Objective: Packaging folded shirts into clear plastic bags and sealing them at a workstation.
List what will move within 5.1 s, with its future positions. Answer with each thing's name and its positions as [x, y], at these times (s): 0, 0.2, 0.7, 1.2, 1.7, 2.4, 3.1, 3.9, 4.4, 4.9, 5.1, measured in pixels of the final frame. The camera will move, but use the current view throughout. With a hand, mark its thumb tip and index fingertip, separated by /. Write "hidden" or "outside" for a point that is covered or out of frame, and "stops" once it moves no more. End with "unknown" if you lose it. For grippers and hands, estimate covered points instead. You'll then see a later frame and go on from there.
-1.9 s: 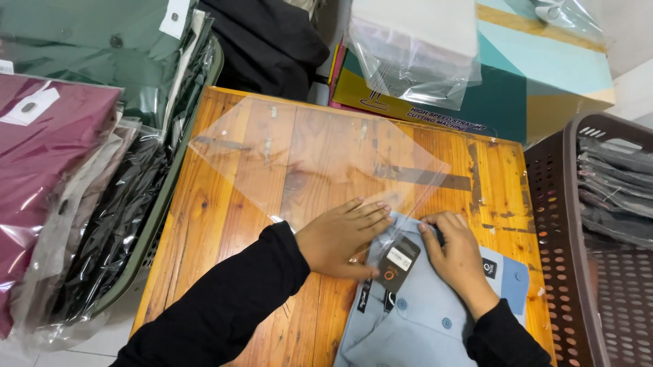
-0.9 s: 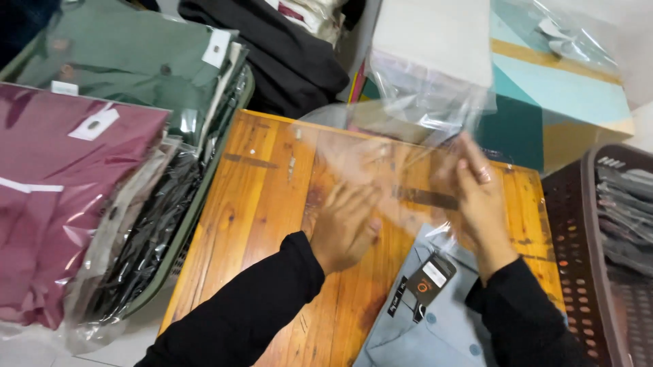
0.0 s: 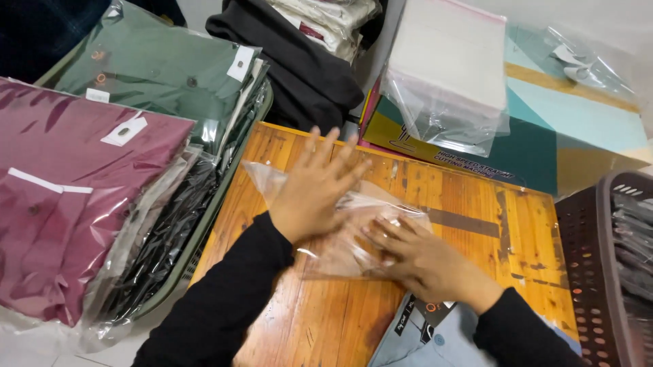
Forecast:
clear plastic bag: [342, 219] [343, 240] [342, 240] [345, 221] [325, 209] [329, 202] [336, 211] [345, 219] [356, 225] [359, 219] [357, 217]
folded light blue shirt: [444, 342] [444, 342] [444, 342] [444, 342] [483, 341] [470, 349] [459, 315] [470, 326] [495, 335] [495, 320] [494, 321]
left hand: [356, 216]/[372, 162] [348, 165]/[327, 167] [300, 194]/[307, 186] [284, 146]/[273, 115] [411, 291]/[403, 220] [388, 264]/[406, 233] [403, 299]/[417, 248] [361, 319]/[357, 316] [357, 319]/[357, 319] [357, 323]/[357, 316] [353, 319]/[354, 313]
right hand: [393, 273]/[362, 274] [390, 286]/[366, 289] [392, 290]/[371, 288] [409, 254]/[384, 247] [419, 269]/[414, 225] [455, 281]/[454, 276] [461, 232]/[465, 230] [403, 366]/[379, 347] [395, 355]/[381, 330] [359, 338]/[356, 316] [360, 339]/[353, 301]

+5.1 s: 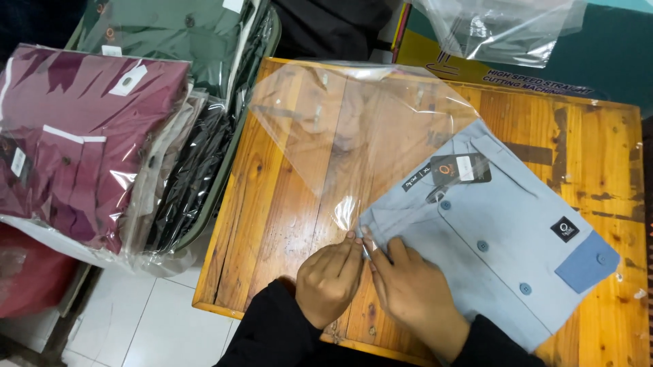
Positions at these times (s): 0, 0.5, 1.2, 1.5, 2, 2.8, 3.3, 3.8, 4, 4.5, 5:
clear plastic bag: [362, 146] [368, 139] [364, 138] [371, 132] [405, 131] [425, 129] [431, 130] [426, 140] [425, 138] [421, 136] [424, 140]
folded light blue shirt: [485, 243] [483, 241] [472, 241] [465, 242] [446, 265] [447, 270] [448, 273] [452, 273] [448, 266] stops
left hand: [359, 249]/[360, 243] [354, 245]/[355, 245] [342, 234]/[342, 250] [340, 231]/[339, 251] [328, 218]/[322, 231] [361, 205]/[356, 183] [357, 195]/[341, 172] [343, 174]/[344, 165] [343, 171]/[343, 168] [345, 175]/[335, 161] [337, 186]/[342, 185]
right hand: [372, 268]/[365, 233] [362, 261]/[356, 223] [399, 300]/[383, 251] [380, 279]/[372, 234] [355, 280]/[370, 230] [519, 179]/[514, 172] [507, 188]/[536, 151] [338, 261]/[347, 220] [317, 254]/[346, 198] [367, 233]/[369, 194] [347, 226]/[348, 189]

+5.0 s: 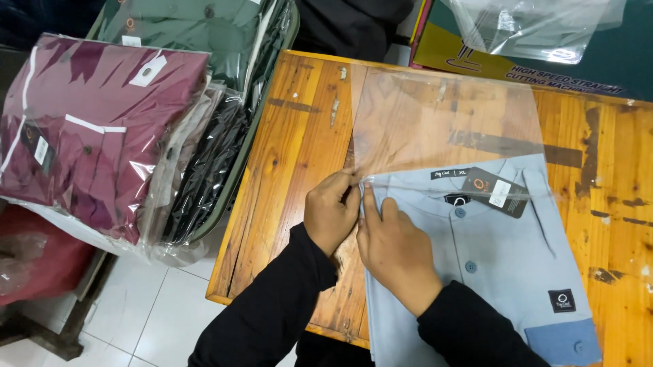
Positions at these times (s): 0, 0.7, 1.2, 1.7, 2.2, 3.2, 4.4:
clear plastic bag: [449, 138] [449, 135] [449, 135] [446, 135] [452, 135] [453, 141] [466, 152]
folded light blue shirt: [471, 267] [472, 264] [468, 258] [466, 264] [469, 262] [467, 261] [438, 287]
left hand: [355, 183]/[361, 181] [355, 192]/[366, 185] [367, 204]/[370, 193] [368, 207]/[360, 163] [381, 211]/[379, 172] [378, 185]/[359, 160] [367, 198]/[370, 203]
right hand: [364, 224]/[366, 186] [456, 217]/[458, 201] [524, 216]/[539, 175] [525, 219]/[535, 181] [534, 217]/[541, 179] [539, 218]/[541, 186] [503, 294]/[543, 253]

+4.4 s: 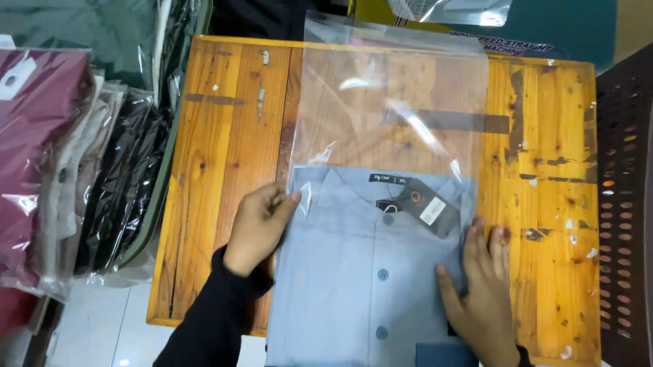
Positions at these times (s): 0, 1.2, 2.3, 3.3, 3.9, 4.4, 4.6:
clear plastic bag: [390, 133] [387, 183] [372, 140] [370, 145] [367, 154] [386, 172] [390, 184]
folded light blue shirt: [377, 273] [381, 293] [384, 231] [385, 220] [376, 225] [380, 269] [382, 270]
left hand: [296, 194]/[302, 198] [331, 256]/[298, 204] [280, 198]/[272, 178] [308, 229]/[318, 225] [302, 234]/[317, 215] [305, 263]/[313, 236] [304, 273]/[312, 250]
right hand: [440, 269]/[473, 223] [424, 269]/[439, 220] [335, 354]/[317, 300] [334, 308]/[309, 281] [461, 254]/[472, 214] [469, 266]/[474, 292] [479, 287]/[474, 310]

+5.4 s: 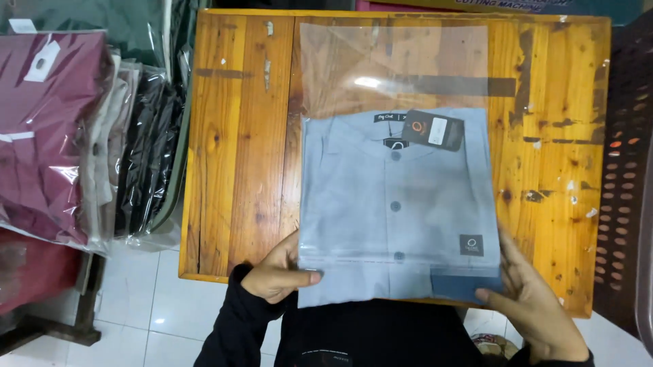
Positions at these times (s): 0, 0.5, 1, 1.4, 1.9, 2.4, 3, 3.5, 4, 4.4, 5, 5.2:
clear plastic bag: [396, 148] [393, 133] [391, 133] [394, 133] [386, 135] [366, 145] [375, 132] [340, 150] [341, 152] [358, 164] [353, 151] [343, 155]
folded light blue shirt: [398, 207] [395, 189] [393, 185] [391, 184] [384, 186] [366, 199] [384, 180] [355, 189] [351, 179] [365, 191] [344, 145] [345, 165]
left hand: [320, 280]/[329, 225] [326, 229]/[310, 205] [319, 246]/[300, 206] [312, 240]/[287, 196] [309, 232]/[304, 208] [295, 215]/[316, 199] [317, 221]/[324, 196] [303, 244]/[327, 240] [304, 246]/[330, 224] [313, 248]/[329, 218] [316, 252]/[347, 241] [309, 255]/[332, 233]
right hand: [477, 296]/[499, 225] [466, 248]/[489, 212] [401, 281]/[415, 247] [358, 267]/[340, 242] [331, 262]/[326, 256] [321, 294]/[321, 281] [341, 249]/[320, 226] [336, 294]/[309, 294] [347, 265]/[326, 231] [351, 282]/[334, 242] [320, 252]/[317, 193] [349, 280]/[322, 222]

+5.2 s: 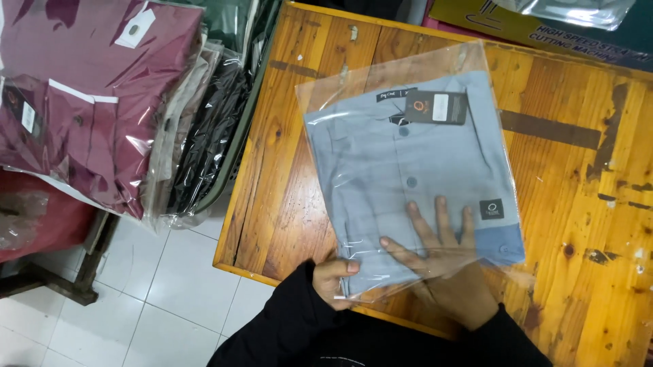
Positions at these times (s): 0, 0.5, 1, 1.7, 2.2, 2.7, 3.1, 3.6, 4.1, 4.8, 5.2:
clear plastic bag: [413, 171] [441, 166] [440, 191] [445, 183] [451, 197] [443, 201] [447, 192] [435, 192] [444, 182] [431, 107] [429, 99]
folded light blue shirt: [413, 182] [435, 164] [436, 178] [440, 180] [441, 186] [445, 191] [449, 183] [436, 184] [440, 173] [418, 103] [420, 95]
left hand: [359, 267]/[384, 248] [343, 244]/[348, 207] [343, 186]/[337, 141] [361, 223]/[378, 185] [364, 229]/[372, 171] [469, 147]/[491, 101] [437, 127]/[449, 77] [370, 187]/[339, 121] [369, 212]/[382, 155] [408, 205]/[421, 176] [426, 176]/[421, 184]
right hand: [393, 301]/[381, 237] [435, 277]/[432, 219] [418, 320]/[395, 282] [409, 323]/[385, 296] [509, 323]/[510, 290] [511, 215]/[559, 181] [524, 210]/[553, 176] [442, 102]/[452, 57] [407, 231]/[399, 181] [503, 221]/[507, 220] [495, 213]/[516, 207]

